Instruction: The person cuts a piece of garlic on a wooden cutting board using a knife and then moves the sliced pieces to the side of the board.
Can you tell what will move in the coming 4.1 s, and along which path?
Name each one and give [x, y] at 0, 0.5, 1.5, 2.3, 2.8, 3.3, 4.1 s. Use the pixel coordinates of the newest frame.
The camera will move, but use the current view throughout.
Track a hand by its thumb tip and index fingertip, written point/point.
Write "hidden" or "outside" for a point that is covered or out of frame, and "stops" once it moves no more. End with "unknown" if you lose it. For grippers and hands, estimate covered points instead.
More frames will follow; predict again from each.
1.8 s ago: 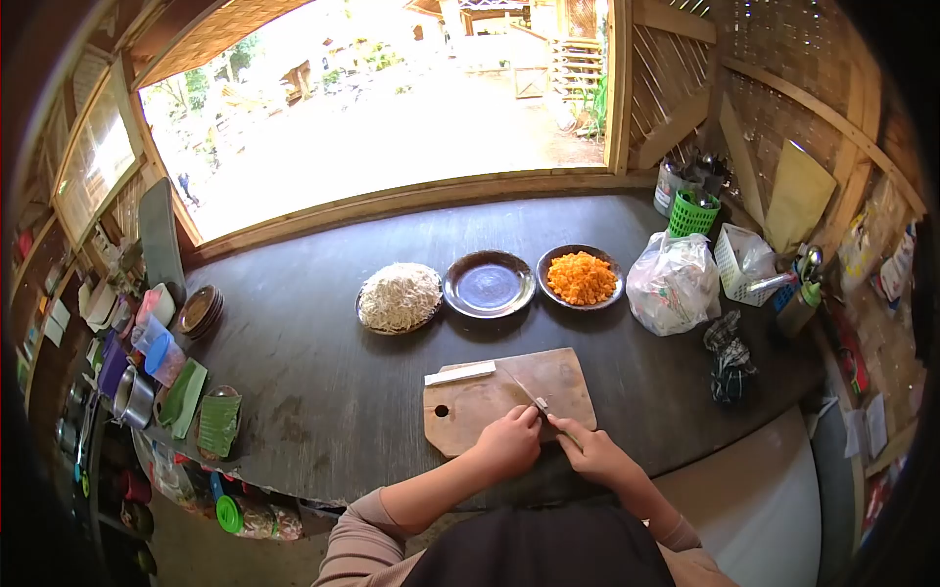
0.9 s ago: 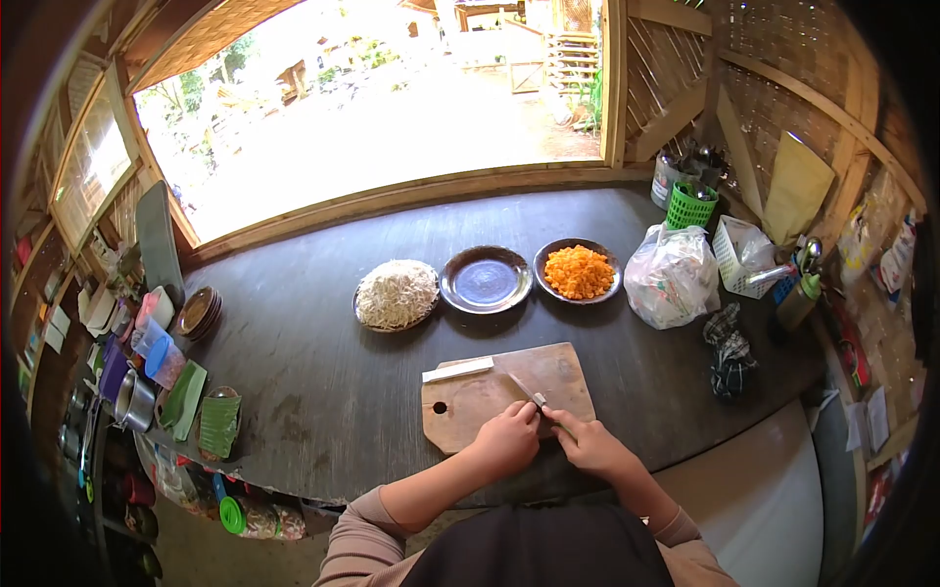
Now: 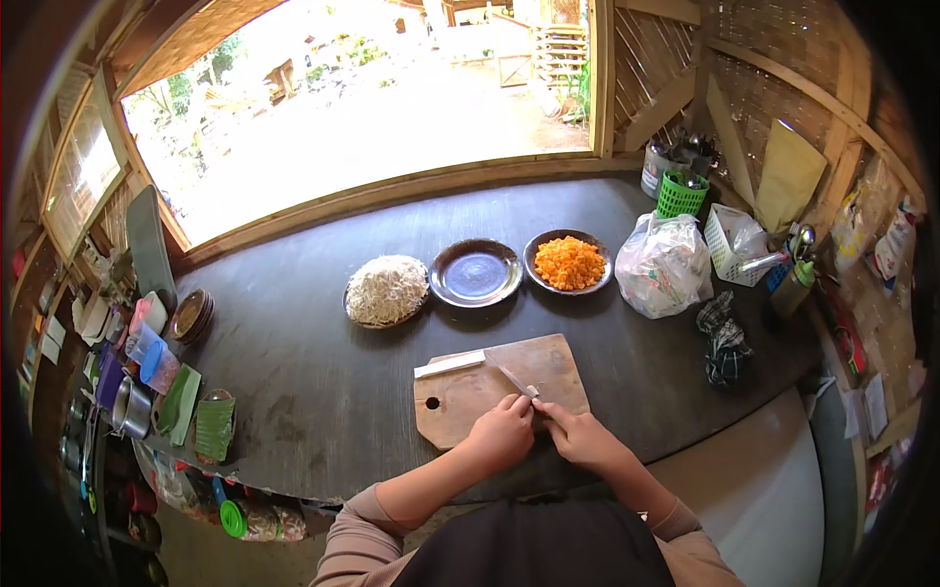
right hand: [548, 422]/[539, 402] [559, 434]/[549, 410] [562, 436]/[552, 412] [552, 426]/[543, 405] [559, 436]/[549, 414] [551, 424]/[540, 403] [547, 424]/[538, 402]

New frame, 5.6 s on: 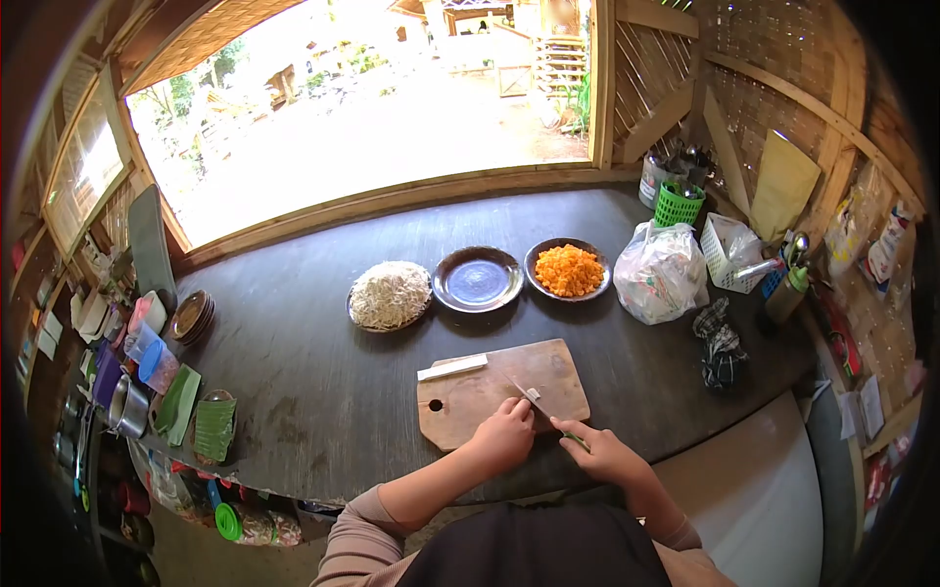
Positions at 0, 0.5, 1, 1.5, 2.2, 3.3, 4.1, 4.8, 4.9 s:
knife with green handle: [539, 408] [527, 397] [540, 410] [528, 398] [540, 411] [539, 410] [540, 410] [523, 395] [529, 400]
right hand: [564, 440]/[555, 417] [550, 425]/[540, 404] [566, 439]/[556, 417] [552, 428]/[542, 405] [567, 442]/[558, 420] [563, 439]/[553, 417] [563, 437]/[554, 417] [547, 423]/[537, 403] [550, 427]/[541, 406]

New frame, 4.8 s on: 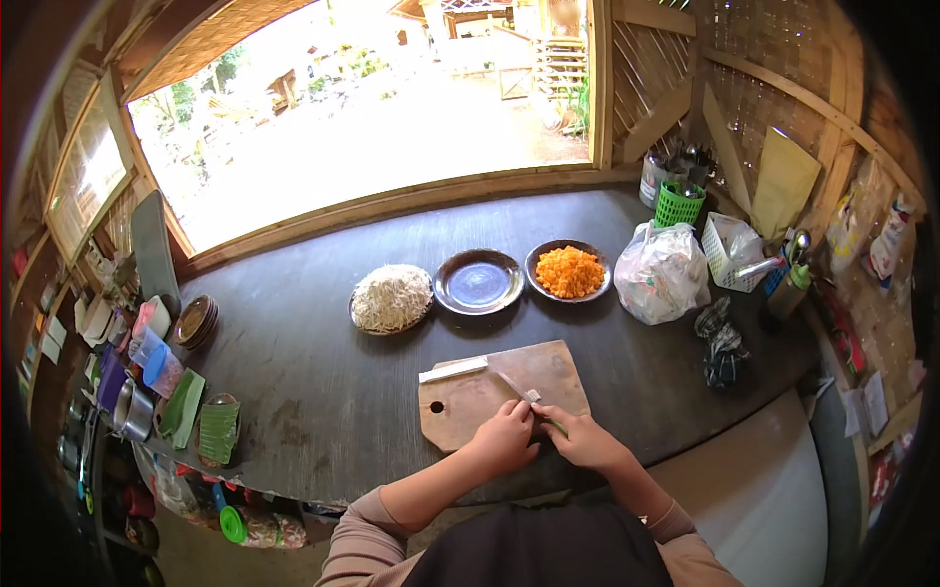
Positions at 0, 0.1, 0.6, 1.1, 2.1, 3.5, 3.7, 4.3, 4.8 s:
knife with green handle: [523, 396] [529, 401] [540, 411] [527, 399] [528, 401] [537, 408] [527, 400] [548, 419] [534, 407]
left hand: [537, 445]/[530, 413] [535, 441]/[529, 414] [525, 439]/[518, 435] [521, 434]/[530, 412] [521, 434]/[526, 415] [524, 438]/[519, 429] [526, 433]/[523, 425] [522, 437]/[520, 421] [520, 439]/[517, 428]
right hand: [547, 424]/[537, 405] [550, 428]/[541, 407] [565, 443]/[557, 423] [548, 428]/[539, 407] [550, 426]/[540, 406] [559, 436]/[550, 415] [550, 428]/[541, 409] [574, 447]/[565, 427] [555, 434]/[545, 412]

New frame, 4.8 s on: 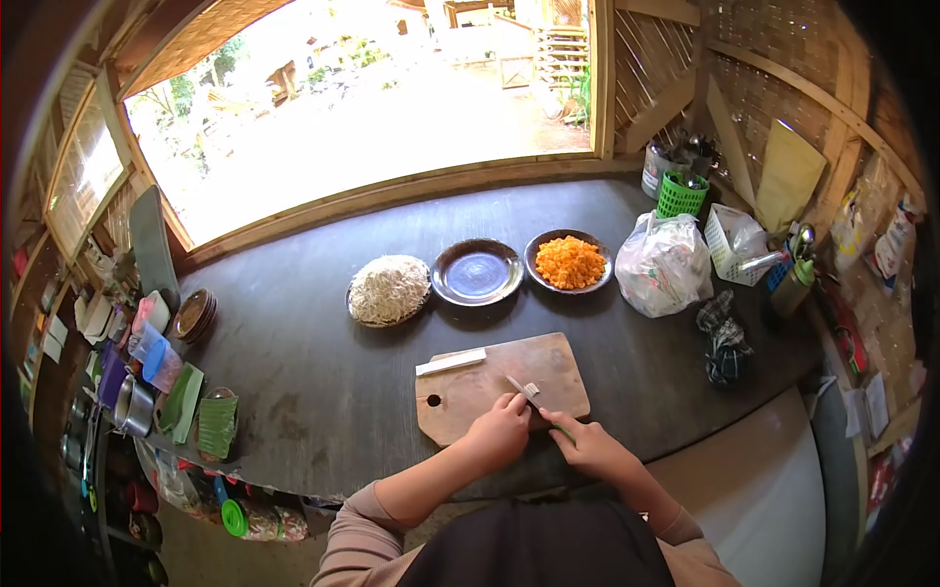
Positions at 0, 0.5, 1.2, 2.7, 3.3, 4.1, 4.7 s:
right hand: [553, 430]/[543, 407] [566, 440]/[558, 419] [548, 424]/[538, 404] [565, 442]/[556, 419] [554, 430]/[545, 407] [548, 428]/[540, 405] [564, 445]/[555, 421]

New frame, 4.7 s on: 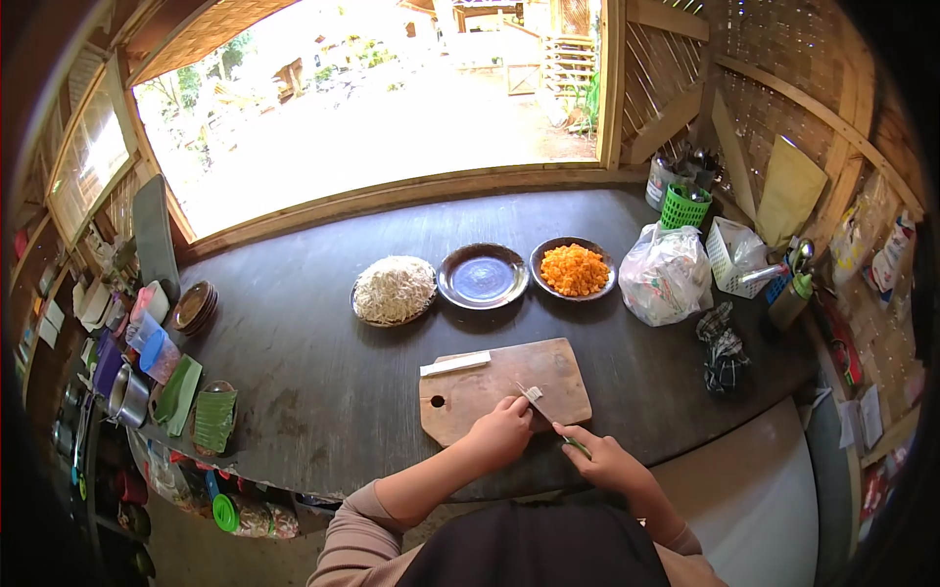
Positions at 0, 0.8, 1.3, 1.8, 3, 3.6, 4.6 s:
knife with green handle: [543, 415] [544, 417] [528, 401] [542, 415] stops
left hand: [524, 436]/[521, 431] [531, 433]/[525, 425] [528, 437]/[530, 417] [531, 437]/[527, 414] stops
right hand: [567, 447]/[558, 423] [567, 450]/[560, 428] [549, 428]/[540, 408] [565, 446]/[559, 423] [559, 438]/[552, 417] [565, 442]/[557, 419] [565, 444]/[557, 421]

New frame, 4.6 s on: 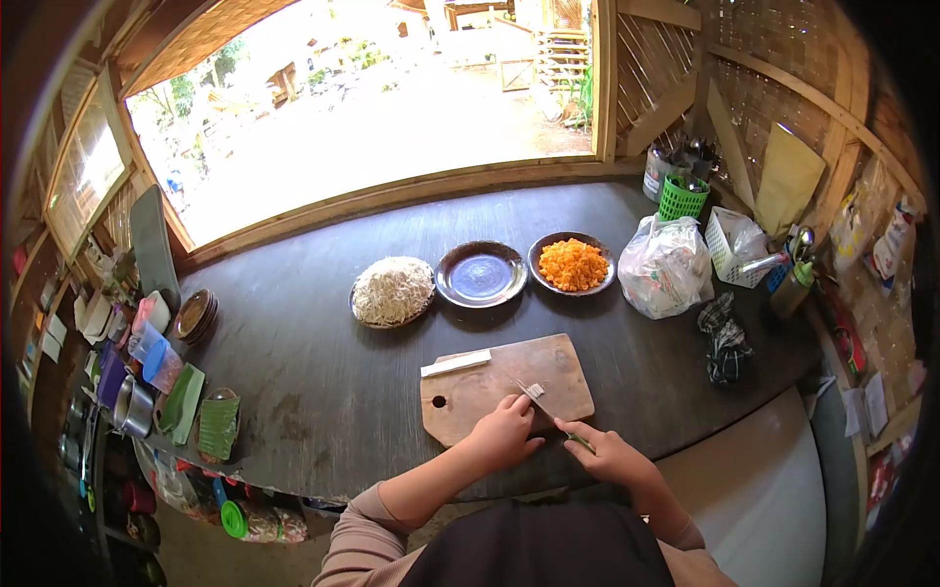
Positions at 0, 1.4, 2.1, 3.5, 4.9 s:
knife with green handle: [545, 411] [531, 399] [544, 411] [548, 400] [529, 391]
left hand: [540, 438]/[530, 407] [538, 438]/[530, 409] [540, 438]/[532, 409] [513, 417]/[527, 401] [528, 429]/[519, 425]
right hand: [568, 441]/[559, 418] [553, 427]/[544, 406] [567, 443]/[558, 419] [567, 432]/[558, 411] [554, 424]/[545, 405]

